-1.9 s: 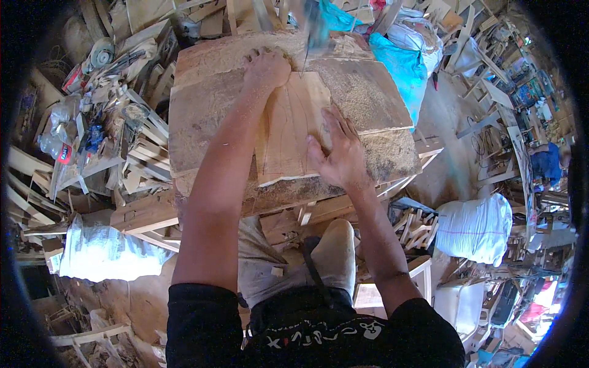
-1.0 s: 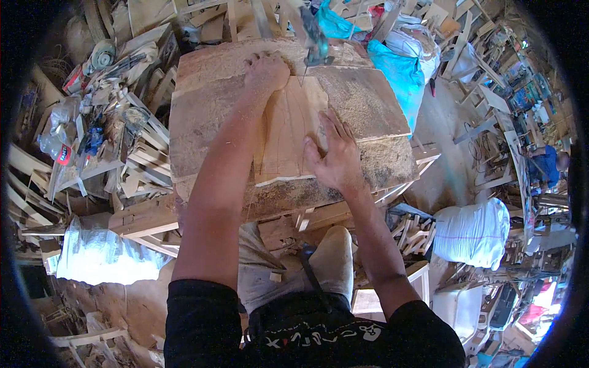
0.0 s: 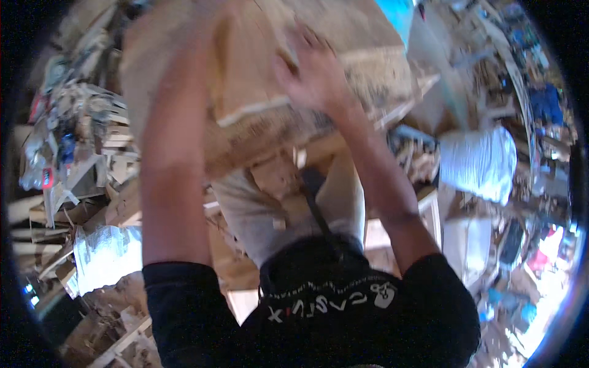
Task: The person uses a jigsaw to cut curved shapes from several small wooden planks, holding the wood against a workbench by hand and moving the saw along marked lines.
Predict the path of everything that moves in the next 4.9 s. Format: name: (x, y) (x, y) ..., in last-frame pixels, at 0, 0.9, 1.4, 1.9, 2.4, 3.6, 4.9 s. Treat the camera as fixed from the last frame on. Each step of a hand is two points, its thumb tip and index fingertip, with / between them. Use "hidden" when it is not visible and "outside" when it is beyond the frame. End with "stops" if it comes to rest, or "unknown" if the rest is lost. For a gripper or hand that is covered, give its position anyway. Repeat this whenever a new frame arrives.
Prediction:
small marked wooden plank: (255, 57) (248, 63) (252, 56) (251, 53) (253, 52) (249, 45) (249, 41)
left hand: (238, 6)/outside (229, 2)/outside outside outside outside outside outside
right hand: (280, 65)/(292, 38) (276, 67)/(290, 31) (282, 63)/(298, 24) (280, 60)/(297, 24) unknown

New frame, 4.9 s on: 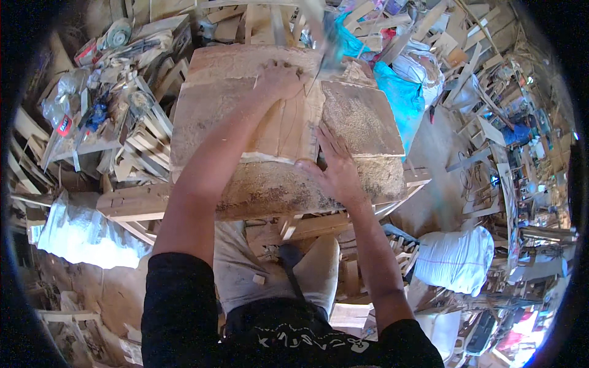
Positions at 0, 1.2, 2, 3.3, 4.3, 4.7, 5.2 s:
small marked wooden plank: (288, 120) (292, 115) (287, 112) (286, 106) (284, 109) stops
left hand: (307, 74)/(294, 66) (311, 71)/(299, 64) (305, 70)/(296, 64) (306, 70)/(299, 59) (300, 74)/(294, 61) (290, 72)/(285, 62) unknown
right hand: (300, 164)/(320, 128) (294, 156)/(317, 122) (285, 151)/(310, 117) (276, 143)/(306, 114) (314, 119)/(318, 108) (318, 120)/(320, 108) (322, 116)/(323, 103)

